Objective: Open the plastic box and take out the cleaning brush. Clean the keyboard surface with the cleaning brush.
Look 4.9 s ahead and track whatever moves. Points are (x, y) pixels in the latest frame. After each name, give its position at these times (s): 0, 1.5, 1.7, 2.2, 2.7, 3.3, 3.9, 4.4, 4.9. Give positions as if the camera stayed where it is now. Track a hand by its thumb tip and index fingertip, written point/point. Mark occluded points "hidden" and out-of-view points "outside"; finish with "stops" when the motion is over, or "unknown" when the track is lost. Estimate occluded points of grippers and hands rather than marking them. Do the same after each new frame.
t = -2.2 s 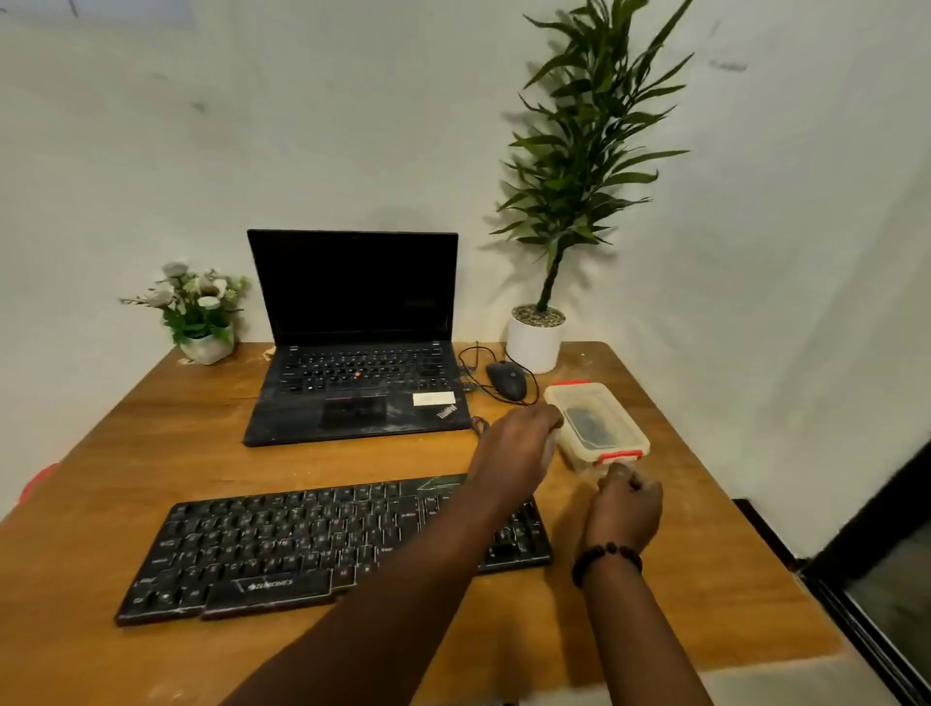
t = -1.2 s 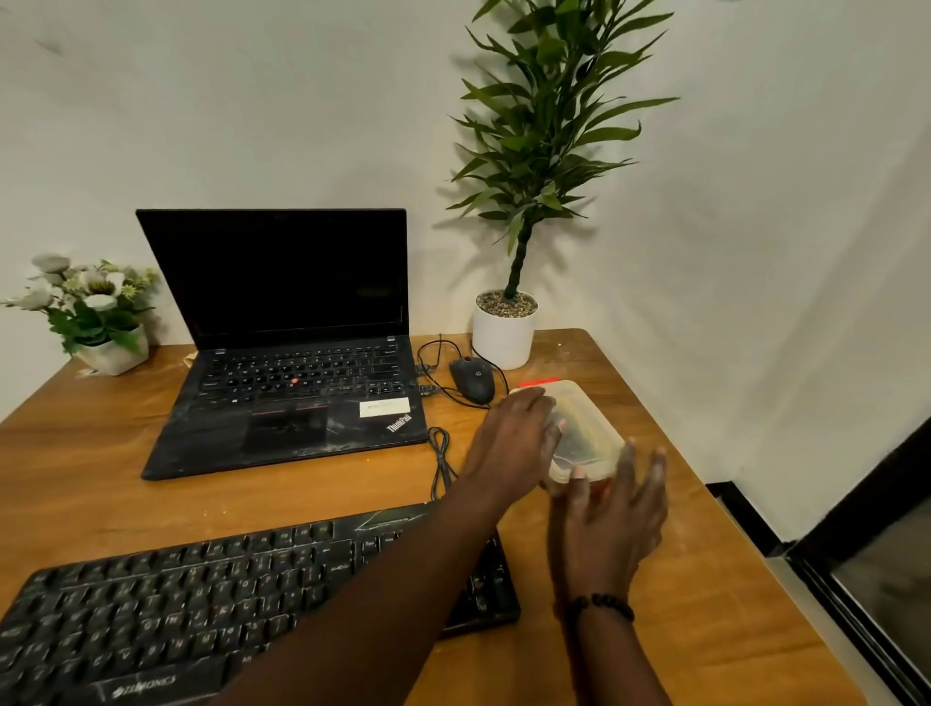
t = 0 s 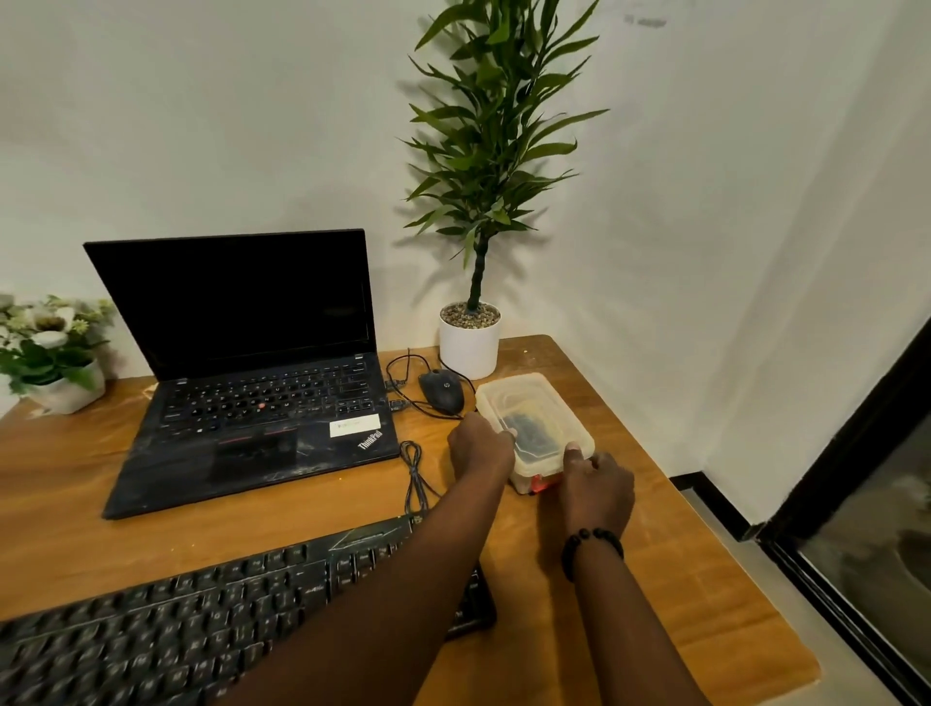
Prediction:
translucent plastic lid: (534, 421) (644, 524) stops
black cleaning brush: (528, 434) (518, 440) (515, 431) (540, 398) (463, 462) (487, 527) (535, 538) (488, 514) (459, 485)
left hand: (510, 427)/(487, 431) (506, 476)/(522, 448) (500, 474)/(524, 450) (482, 430)/(493, 419) (468, 419)/(459, 457) (481, 466)/(478, 505) (439, 566)/(406, 500) (399, 667)/(377, 512) (394, 669)/(374, 522)
right hand: (571, 441)/(577, 462) (541, 434)/(545, 433) (521, 433)/(541, 438) (537, 390)/(543, 398) (464, 452)/(454, 452) (504, 512)/(472, 511) (497, 537)/(505, 515) (466, 525)/(478, 516) (449, 511)/(467, 474)

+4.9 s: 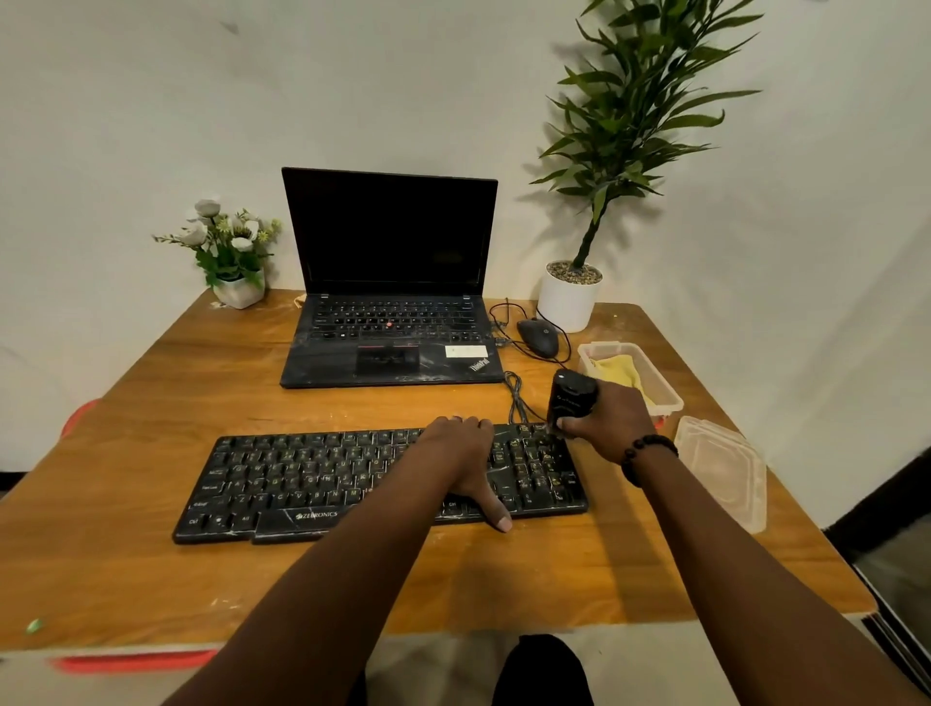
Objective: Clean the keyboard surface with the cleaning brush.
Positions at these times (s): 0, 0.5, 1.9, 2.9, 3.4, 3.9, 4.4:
black cleaning brush: (570, 400) (535, 401) (571, 411) (612, 481) (570, 494) (584, 483) (547, 487)
left hand: (507, 524)/(488, 423) (508, 523)/(485, 423) (506, 525)/(483, 424) (507, 524)/(486, 416) (473, 528)/(462, 423) stops
right hand: (558, 421)/(573, 396) (528, 424)/(537, 395) (557, 432)/(570, 414) (581, 494)/(601, 481) (539, 502)/(562, 493) (553, 488)/(575, 485) (523, 498)/(541, 488)

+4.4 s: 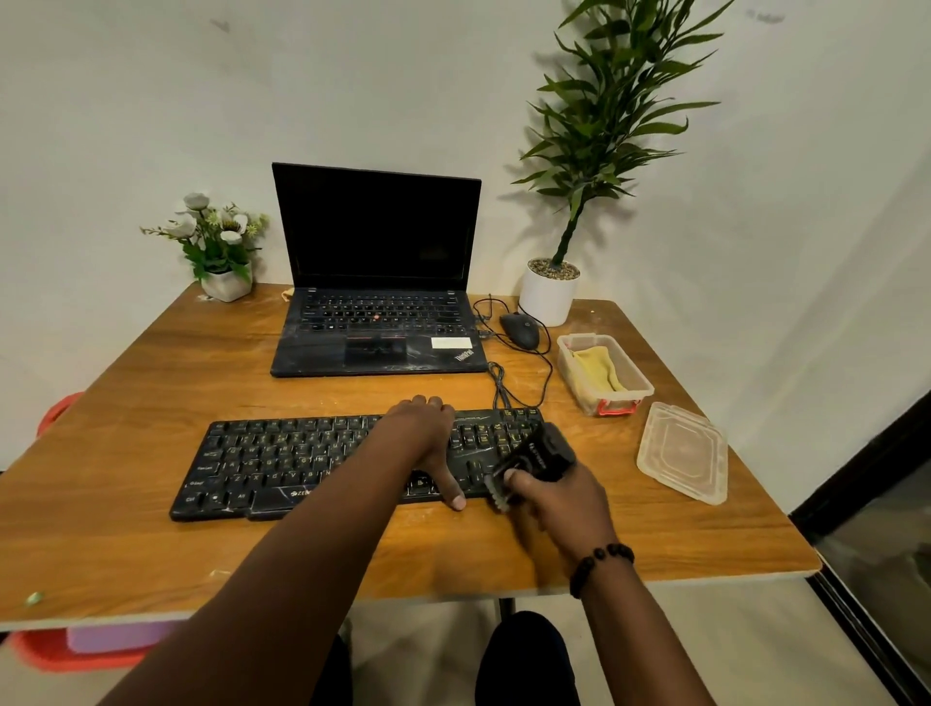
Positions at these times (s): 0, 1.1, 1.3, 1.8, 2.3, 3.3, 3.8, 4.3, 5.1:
black cleaning brush: (529, 463) (550, 429) (535, 423) (526, 414) (514, 415) (512, 393) (535, 400) (556, 452) (515, 416)
left hand: (459, 503)/(449, 406) (459, 504)/(448, 405) (459, 504)/(449, 405) (457, 503)/(449, 406) (458, 502)/(450, 404) (459, 502)/(451, 405) (459, 503)/(450, 404) (461, 503)/(449, 401) (438, 505)/(426, 406)
right hand: (508, 474)/(524, 464) (531, 443)/(545, 425) (521, 448)/(532, 418) (523, 438)/(526, 412) (509, 442)/(511, 412) (506, 414)/(511, 386) (526, 423)/(536, 399) (537, 483)/(548, 461) (506, 439)/(513, 410)

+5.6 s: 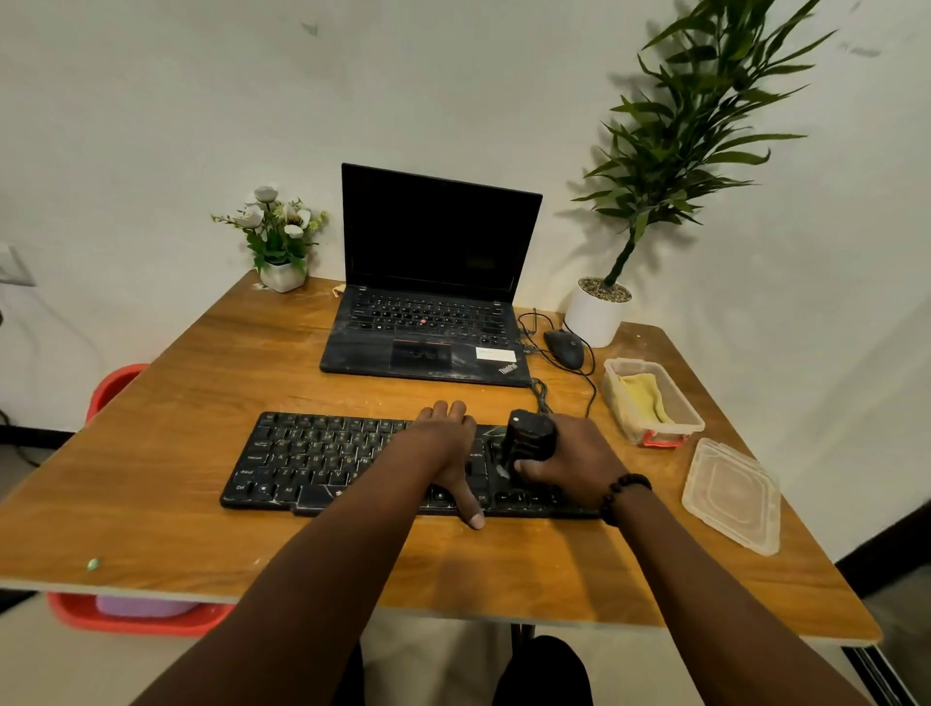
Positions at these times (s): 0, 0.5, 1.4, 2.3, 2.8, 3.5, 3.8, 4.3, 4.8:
black cleaning brush: (525, 441) (506, 428) (504, 410) (524, 415) (526, 397) (560, 472) (553, 481) (533, 478) (564, 484)
left hand: (476, 521)/(469, 417) (476, 520)/(470, 419) (476, 522)/(471, 416) (478, 521)/(471, 414) (476, 522)/(470, 417) (479, 523)/(471, 416) (478, 523)/(467, 416) (476, 524)/(468, 417) (454, 525)/(445, 419)
right hand: (517, 468)/(522, 436) (501, 452)/(506, 424) (494, 430)/(504, 404) (509, 438)/(522, 413) (518, 421)/(529, 399) (532, 494)/(550, 497) (533, 490)/(548, 480) (512, 493)/(529, 477) (536, 491)/(556, 484)

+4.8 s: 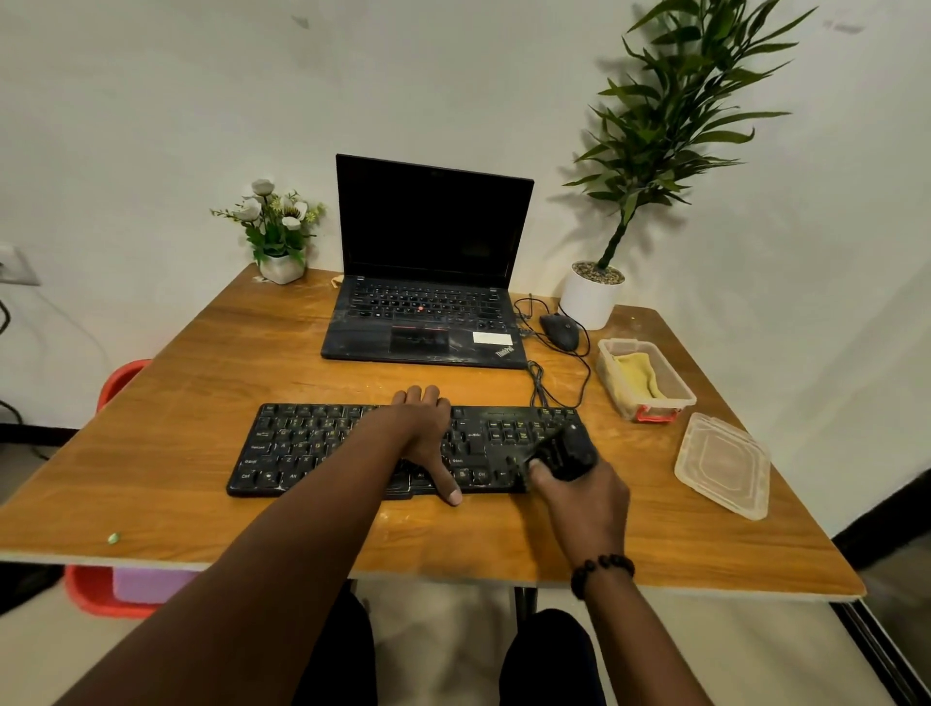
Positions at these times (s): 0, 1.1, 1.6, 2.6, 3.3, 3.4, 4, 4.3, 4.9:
black cleaning brush: (559, 456) (527, 468) (559, 460) (502, 450) (504, 431) (500, 428) (476, 414) (471, 407) (459, 399)
left hand: (455, 498)/(444, 400) (460, 503)/(447, 404) (460, 506)/(446, 403) (429, 500)/(416, 405) stops
right hand: (532, 462)/(551, 456) (497, 473)/(515, 463) (530, 463)/(552, 458) (481, 465)/(498, 447) (488, 454)/(502, 429) (484, 453)/(496, 423) (471, 446)/(474, 416) (464, 437)/(469, 409) (452, 428)/(461, 400)

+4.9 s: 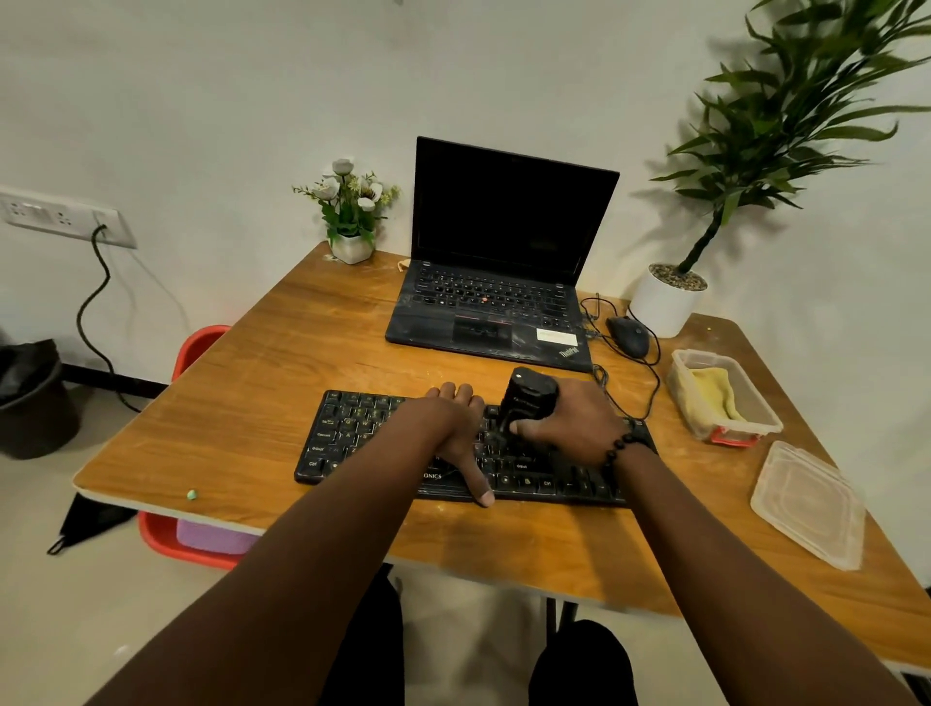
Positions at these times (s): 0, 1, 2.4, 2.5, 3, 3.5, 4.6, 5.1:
black cleaning brush: (525, 400) (517, 386) (495, 374) (503, 382) (512, 394) (514, 400) (506, 451) (508, 436)
left hand: (485, 498)/(479, 399) (484, 499)/(480, 399) (426, 496)/(446, 394) (427, 497)/(447, 394) (427, 499)/(446, 395) (427, 499)/(447, 394) (429, 501)/(447, 393) (431, 506)/(446, 397)
right hand: (515, 429)/(526, 401) (509, 405)/(521, 380) (486, 399)/(498, 374) (492, 403)/(503, 377) (494, 416)/(511, 393) (493, 424)/(508, 398) (485, 464)/(508, 450) (481, 451)/(504, 438)

